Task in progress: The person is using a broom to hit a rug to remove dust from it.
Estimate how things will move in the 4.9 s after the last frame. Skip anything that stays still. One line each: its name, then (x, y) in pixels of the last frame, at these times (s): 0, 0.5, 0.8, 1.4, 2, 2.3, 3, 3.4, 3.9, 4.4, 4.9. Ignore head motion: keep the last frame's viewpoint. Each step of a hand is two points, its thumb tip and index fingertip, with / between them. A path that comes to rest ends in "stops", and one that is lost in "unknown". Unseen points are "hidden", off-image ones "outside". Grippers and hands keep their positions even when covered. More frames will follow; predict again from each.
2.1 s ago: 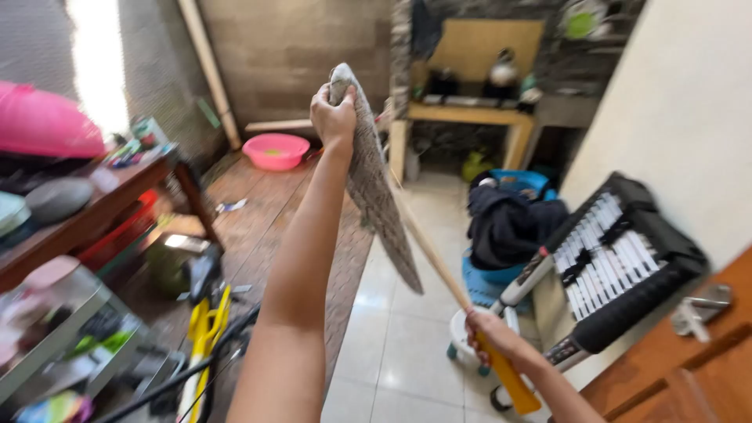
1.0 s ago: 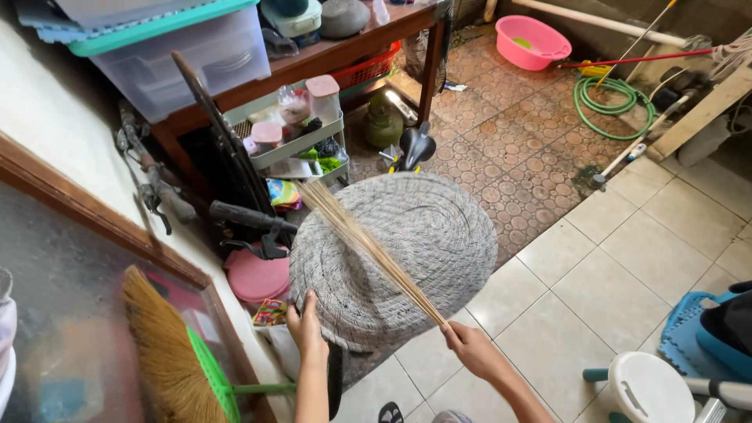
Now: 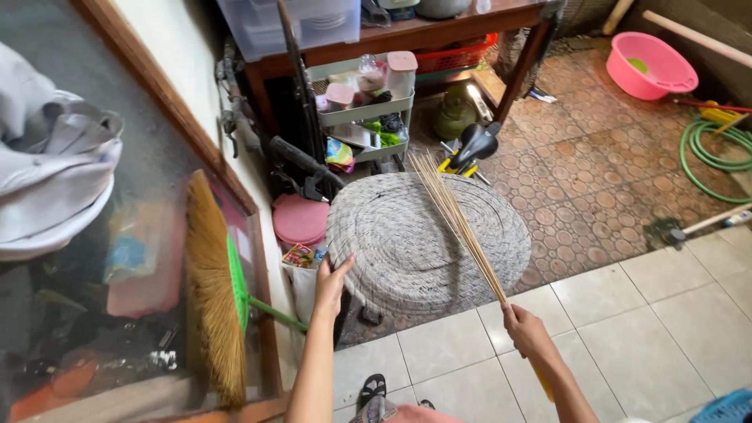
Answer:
gray oval braided rug: (428, 242) (474, 215) (577, 161) outside outside outside outside outside outside outside (527, 148)
stick broom with yellow handle: (488, 276) (558, 275) (689, 328) outside outside hidden hidden hidden outside outside (662, 238)
left hand: (351, 256)/(345, 246) (450, 166)/(441, 146) (606, 110)/(608, 88) outside unknown
right hand: (504, 304)/(506, 327) (570, 317)/(565, 344) (688, 366)/(671, 394) outside outside outside outside outside outside outside (666, 287)/(634, 311)

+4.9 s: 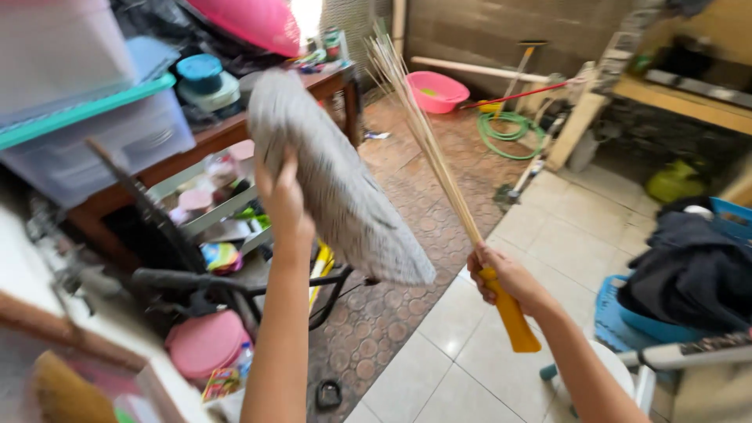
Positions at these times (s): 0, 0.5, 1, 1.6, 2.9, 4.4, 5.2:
gray oval braided rug: (338, 188) (289, 291) (276, 295) (280, 289) (223, 239) (231, 291) (223, 286)
stick broom with yellow handle: (461, 209) (314, 298) (336, 252) (313, 273) (319, 192) (283, 233) (263, 269)
left hand: (289, 148)/(275, 128) (213, 345)/(190, 352) (196, 351)/(175, 355) (229, 387)/(226, 400) (222, 243)/(189, 265) (211, 349)/(208, 359) (271, 344)/(259, 372)
right hand: (480, 241)/(474, 268) (355, 316)/(367, 335) (377, 261)/(389, 278) (346, 276)/(363, 288) (359, 195)/(372, 205) (328, 240)/(334, 249) (303, 273)/(310, 282)

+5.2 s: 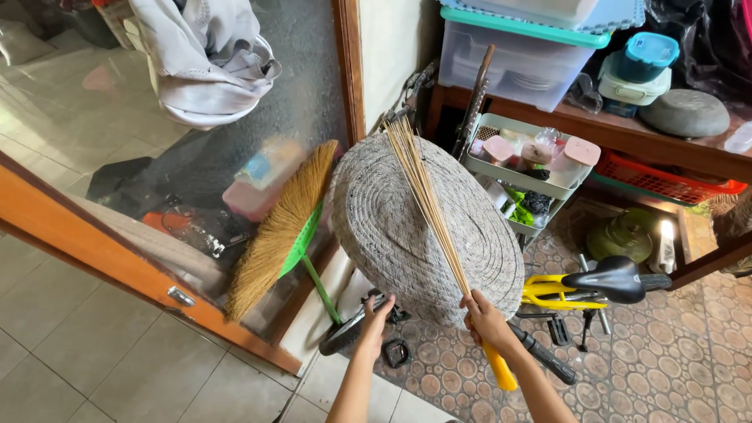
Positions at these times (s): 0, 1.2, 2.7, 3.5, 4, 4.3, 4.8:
gray oval braided rug: (423, 229) (417, 234) (430, 237) (425, 229) (423, 226) (417, 226) (408, 220)
stick broom with yellow handle: (451, 256) (491, 269) (459, 241) (395, 253) (388, 254) (383, 249) (376, 243)
left hand: (394, 298)/(373, 297) (407, 306)/(393, 304) (404, 290)/(406, 285) (408, 276)/(402, 287) (399, 280)/(397, 284) (397, 276)/(392, 286) (389, 274)/(386, 284)
right hand: (467, 297)/(463, 309) (517, 301)/(514, 304) (474, 279)/(479, 262) (406, 318)/(414, 275) (406, 270)/(414, 245) (374, 322)/(353, 297) (167, 301)/(163, 236)

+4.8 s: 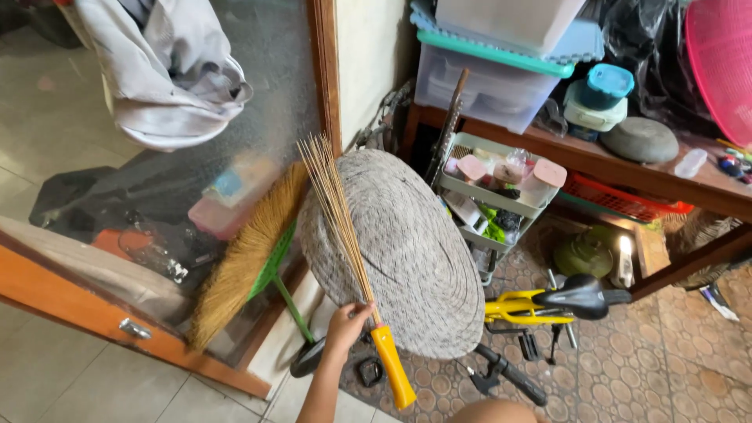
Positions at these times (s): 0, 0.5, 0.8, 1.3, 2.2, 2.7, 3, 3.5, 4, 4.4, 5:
gray oval braided rug: (394, 251) (402, 263) (398, 262) (404, 266) (418, 263) (419, 250) (384, 255) (384, 255) (384, 255) (362, 254) (360, 267)
stick broom with yellow handle: (362, 275) (377, 290) (397, 289) (422, 317) (495, 264) (500, 288) (481, 317) (474, 320) (474, 313) (475, 314) (439, 269)
left hand: (375, 307)/(371, 317) (386, 316)/(387, 322) (381, 320)/(382, 311) (339, 296)/(313, 283) (398, 330)/(363, 314) (425, 315)/(412, 314) (396, 270)/(383, 267) (419, 239)/(406, 231) (364, 312)/(353, 286) (375, 305)/(368, 299) (379, 313)/(379, 309)
right hand: (144, 417)/(144, 337) (386, 344)/(398, 307) (415, 336)/(414, 314) (452, 358)/(453, 342) (511, 293)/(512, 282) (522, 321)/(519, 310) (495, 334)/(488, 325) (496, 339)/(490, 331) (506, 338)/(500, 331) (503, 334)/(498, 329) (456, 285)/(454, 285)

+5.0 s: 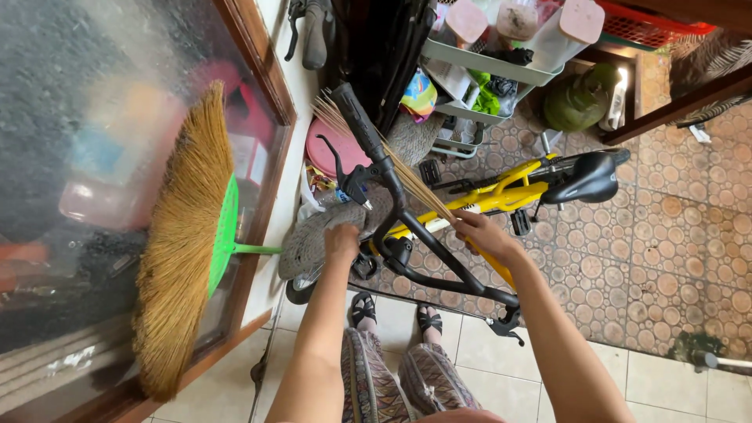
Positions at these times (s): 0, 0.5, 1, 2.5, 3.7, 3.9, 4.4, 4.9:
gray oval braided rug: (327, 233) (325, 195) (339, 142) hidden (694, 290) (623, 320) outside outside
stick broom with yellow handle: (429, 200) (427, 199) (452, 171) outside (687, 366) (651, 374) (576, 380) outside
left hand: (358, 242)/(357, 236) (314, 182)/(310, 181) (307, 85)/(304, 79) unknown
right hand: (454, 223)/(449, 215) (449, 220)/(442, 215) (485, 210)/(472, 199) outside/(747, 330) (670, 399)/(659, 372) (632, 407)/(623, 379) outside/(545, 399) outside

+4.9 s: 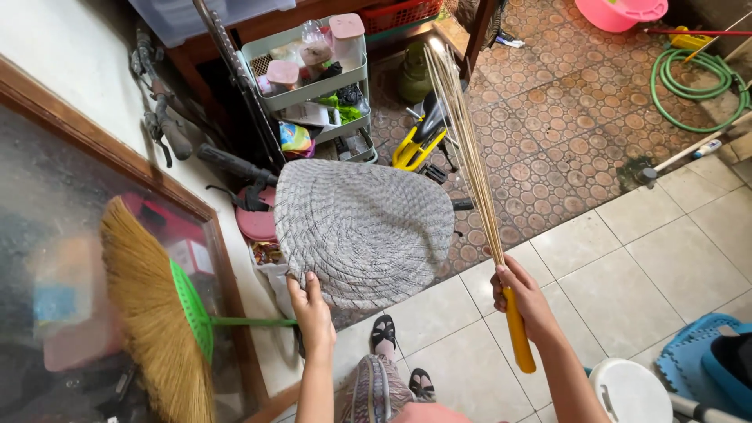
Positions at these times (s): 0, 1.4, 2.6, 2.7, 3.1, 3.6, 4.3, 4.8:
gray oval braided rug: (363, 231) (365, 245) (364, 239) (363, 240) (364, 238) (335, 229) (292, 200) (295, 197)
stick broom with yellow handle: (488, 221) (389, 279) (380, 272) (383, 270) (457, 259) (440, 206) (403, 175) (377, 146)
left hand: (309, 275)/(306, 264) (307, 268)/(308, 272) (309, 272)/(312, 270) (308, 272)/(312, 270) (306, 264)/(309, 263) (256, 202)/(249, 201) (221, 207)/(218, 215) (227, 213)/(220, 226)
right hand: (498, 269)/(486, 252) (410, 312)/(414, 304) (397, 308)/(397, 309) (404, 311)/(407, 312) (464, 302)/(455, 309) (463, 239)/(453, 248) (442, 187)/(437, 203) (415, 168)/(410, 184)

